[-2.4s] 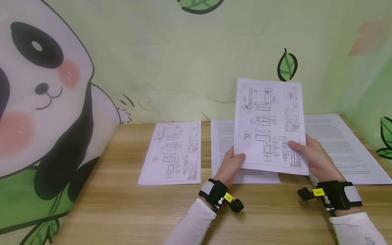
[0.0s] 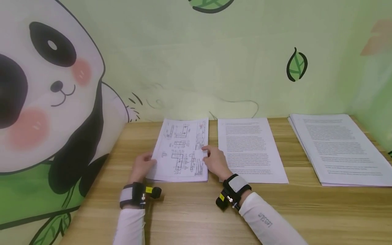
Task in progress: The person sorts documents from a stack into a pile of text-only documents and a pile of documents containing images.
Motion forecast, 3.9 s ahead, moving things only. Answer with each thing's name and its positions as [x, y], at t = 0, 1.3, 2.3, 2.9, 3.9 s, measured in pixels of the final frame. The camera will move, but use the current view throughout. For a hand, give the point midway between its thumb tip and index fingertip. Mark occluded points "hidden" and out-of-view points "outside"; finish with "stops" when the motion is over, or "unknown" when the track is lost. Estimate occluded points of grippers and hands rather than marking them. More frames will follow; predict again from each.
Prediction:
left hand: [156, 155] [170, 140] [226, 143] [265, 159] [296, 162]
right hand: [201, 150] [251, 135] [328, 140] [354, 151] [350, 152]

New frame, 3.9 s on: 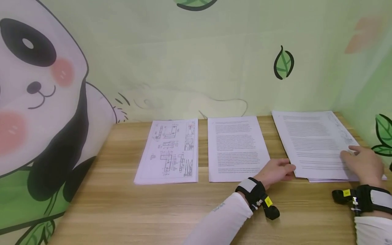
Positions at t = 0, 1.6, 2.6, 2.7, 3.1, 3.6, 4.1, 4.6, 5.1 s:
full-page text sheet: [315, 144] [295, 139] [249, 128] [247, 133] [244, 144] [241, 148] stops
left hand: [284, 160] [268, 154] [219, 146] [217, 148] [211, 154] [209, 157] [209, 156] [207, 150] [212, 148]
right hand: [335, 149] [313, 137] [266, 137] [263, 139] [260, 143] [260, 146] [255, 145] [277, 136] [320, 138]

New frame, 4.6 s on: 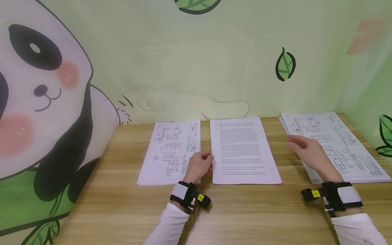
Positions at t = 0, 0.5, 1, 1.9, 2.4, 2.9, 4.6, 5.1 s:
technical drawing sheet: [328, 145] [328, 145] [328, 145] [326, 145] [322, 145] [320, 144] [271, 142] [254, 142]
left hand: [209, 152] [214, 150] [222, 150] [272, 164] [288, 165] [289, 162] [242, 146] [227, 150]
right hand: [279, 137] [323, 139] [340, 150] [340, 149] [338, 151] [336, 151] unknown

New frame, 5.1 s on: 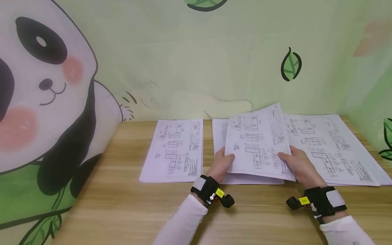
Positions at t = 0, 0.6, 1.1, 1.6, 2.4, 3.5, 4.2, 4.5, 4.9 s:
technical drawing sheet: [257, 143] [221, 140] [188, 142] [177, 146] [175, 150] stops
left hand: [229, 149] [193, 148] [163, 151] [152, 153] [148, 155] [201, 140] [248, 146] [268, 154] [281, 158]
right hand: [271, 145] [237, 146] [206, 149] [197, 152] [197, 152] [282, 136] [333, 143] [338, 148] [339, 147]

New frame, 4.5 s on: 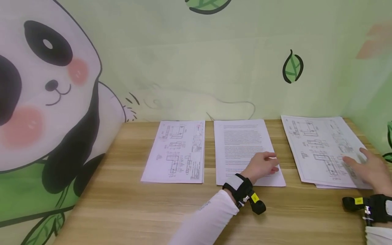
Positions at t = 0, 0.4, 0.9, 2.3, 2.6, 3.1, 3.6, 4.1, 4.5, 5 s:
technical drawing sheet: [327, 150] [324, 151] [321, 151] [298, 132] [276, 122] [229, 123] [187, 132] [177, 143] [176, 150] [177, 152]
left hand: [269, 155] [283, 160] [287, 159] [266, 148] [243, 139] [198, 138] [161, 145] [153, 154] [151, 159] [149, 156]
right hand: [341, 150] [341, 149] [336, 149] [317, 138] [289, 135] [244, 138] [206, 146] [197, 152] [195, 159] [199, 154]

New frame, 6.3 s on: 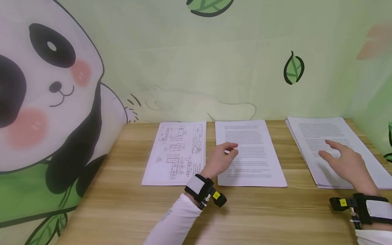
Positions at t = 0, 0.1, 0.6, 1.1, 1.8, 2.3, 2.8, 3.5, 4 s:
half-page text sheet: [335, 151] [335, 151] [335, 151] [335, 151] [329, 150] [328, 151] [327, 151] [318, 156] [299, 136]
left hand: [232, 146] [238, 147] [265, 156] [288, 167] [296, 169] [292, 166] unknown
right hand: [310, 143] [317, 144] [343, 153] [347, 157] [347, 157] [344, 157] [343, 156] [325, 153] [307, 138]

